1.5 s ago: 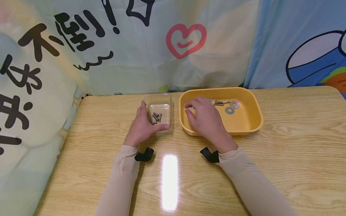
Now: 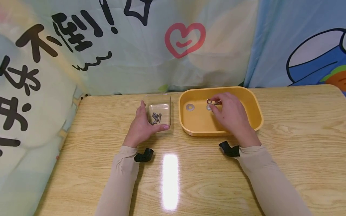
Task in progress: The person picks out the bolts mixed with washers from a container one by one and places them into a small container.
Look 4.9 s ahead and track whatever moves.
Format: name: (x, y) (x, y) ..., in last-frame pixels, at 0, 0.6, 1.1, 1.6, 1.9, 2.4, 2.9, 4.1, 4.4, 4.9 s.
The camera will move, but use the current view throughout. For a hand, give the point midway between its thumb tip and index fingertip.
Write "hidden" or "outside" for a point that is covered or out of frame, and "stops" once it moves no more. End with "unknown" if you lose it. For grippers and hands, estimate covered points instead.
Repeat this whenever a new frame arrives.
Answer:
right hand: (219, 103) (224, 105) (224, 106) (223, 107) (224, 108) (226, 110) (227, 110) (227, 109) (228, 108) (228, 106)

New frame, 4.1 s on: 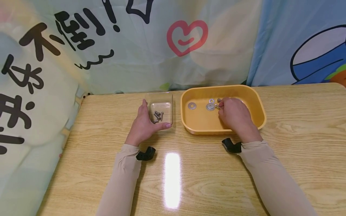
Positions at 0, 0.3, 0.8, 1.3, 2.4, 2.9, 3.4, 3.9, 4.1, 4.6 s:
thin silver bolt: (217, 106) (217, 104) (217, 102) (216, 102) (209, 103) (204, 104) (195, 105) (184, 106) (179, 108) (170, 111)
right hand: (230, 108) (230, 106) (230, 105) (229, 104) (222, 105) (218, 105) (209, 106) (198, 107) (193, 109) (186, 111)

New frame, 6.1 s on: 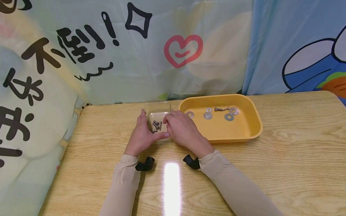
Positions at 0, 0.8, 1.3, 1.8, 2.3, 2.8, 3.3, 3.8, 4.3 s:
right hand: (179, 123) (185, 120) (190, 118) (198, 116) (202, 115) (208, 113) (214, 112) (217, 111) (222, 110)

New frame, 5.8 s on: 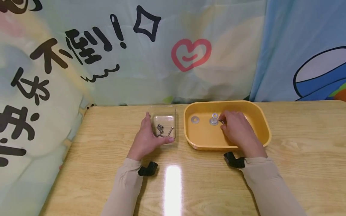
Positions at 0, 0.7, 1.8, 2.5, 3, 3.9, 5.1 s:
thick silver bolt: (222, 122) (220, 123) (220, 122) (219, 117) (212, 120) (209, 119) (199, 122)
right hand: (229, 122) (228, 122) (228, 122) (227, 116) (220, 119) (218, 118) (209, 121)

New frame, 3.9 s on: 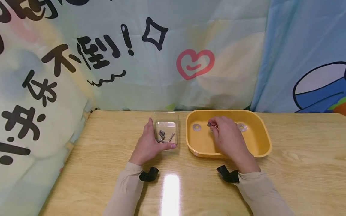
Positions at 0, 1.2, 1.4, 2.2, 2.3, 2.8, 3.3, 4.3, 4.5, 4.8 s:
thick silver bolt: (211, 125) (201, 127) (200, 127) (189, 130) (187, 130) (181, 131) (174, 132) (170, 135) stops
right hand: (219, 124) (211, 127) (210, 127) (199, 130) (198, 130) (191, 131) (185, 133) (182, 135) stops

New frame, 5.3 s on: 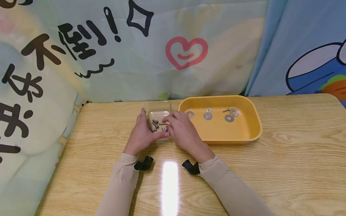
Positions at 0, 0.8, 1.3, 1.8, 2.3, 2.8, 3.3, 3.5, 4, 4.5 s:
right hand: (177, 123) (183, 118) (192, 107) (201, 105) (212, 98) (222, 98) (228, 99) (229, 100) (228, 102) (228, 103)

